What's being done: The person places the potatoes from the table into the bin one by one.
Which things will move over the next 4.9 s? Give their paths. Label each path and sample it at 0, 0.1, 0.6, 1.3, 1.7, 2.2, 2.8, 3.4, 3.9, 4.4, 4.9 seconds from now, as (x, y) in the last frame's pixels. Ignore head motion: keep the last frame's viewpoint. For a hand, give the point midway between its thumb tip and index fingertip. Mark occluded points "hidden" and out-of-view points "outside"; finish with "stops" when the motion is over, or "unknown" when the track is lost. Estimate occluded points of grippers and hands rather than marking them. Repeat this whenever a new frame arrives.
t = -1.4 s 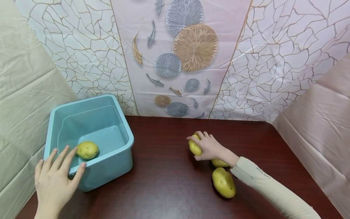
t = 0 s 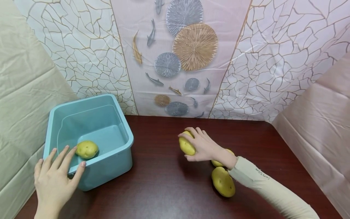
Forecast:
yellow potato: (188, 143) (187, 142) (183, 141) (178, 139) (174, 137) (168, 136) (162, 135) (155, 135) (149, 135) (144, 135) (137, 134)
right hand: (185, 145) (185, 145) (181, 143) (176, 140) (171, 139) (166, 137) (160, 137) (152, 137) (146, 137) (141, 137) (135, 136)

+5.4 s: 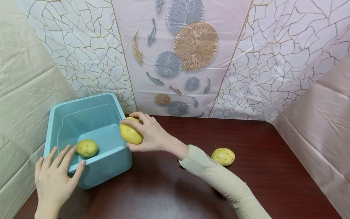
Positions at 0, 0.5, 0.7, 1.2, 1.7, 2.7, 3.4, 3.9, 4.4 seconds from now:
yellow potato: (132, 131) (126, 128) (124, 128) (118, 124) (113, 121) (102, 116) (97, 113) (97, 116) (95, 117)
right hand: (129, 133) (124, 131) (121, 130) (116, 127) (111, 124) (98, 120) (94, 117) (93, 119) (92, 120)

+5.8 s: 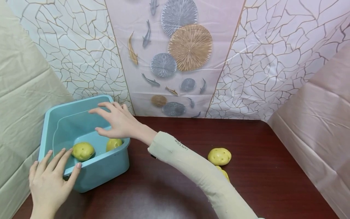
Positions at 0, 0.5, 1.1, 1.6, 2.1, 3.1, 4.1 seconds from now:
right hand: (98, 121) (104, 124) (115, 127) (123, 130) (134, 133) (153, 142) (181, 148)

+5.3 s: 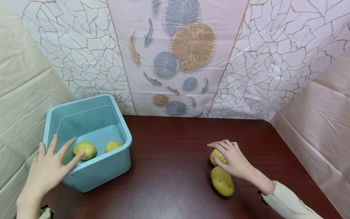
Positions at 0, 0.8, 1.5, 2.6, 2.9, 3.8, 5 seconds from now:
right hand: (213, 150) (225, 160) (223, 169) (219, 181) (217, 183) (217, 183) (215, 179)

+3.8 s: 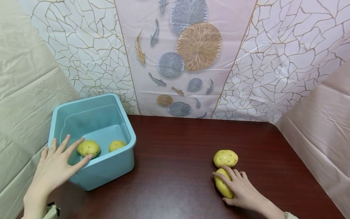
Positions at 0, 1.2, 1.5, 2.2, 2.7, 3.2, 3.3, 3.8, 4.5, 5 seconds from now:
large oblong yellow potato: (225, 183) (223, 180) (221, 180) (211, 176) (205, 173) (197, 166) (196, 165) (191, 163) (179, 158) (174, 155)
right hand: (221, 185) (219, 182) (217, 181) (208, 177) (201, 174) (193, 168) (192, 167) (187, 164) (175, 159) (169, 157)

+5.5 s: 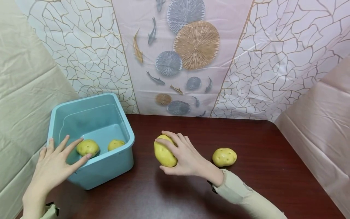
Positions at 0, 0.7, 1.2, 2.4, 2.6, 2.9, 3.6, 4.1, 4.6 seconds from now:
large oblong yellow potato: (166, 151) (158, 147) (153, 144) (137, 134) (135, 132) (131, 129) (124, 124) (117, 120) (106, 119)
right hand: (162, 153) (155, 149) (150, 146) (133, 137) (132, 134) (128, 132) (121, 127) (114, 123) (103, 121)

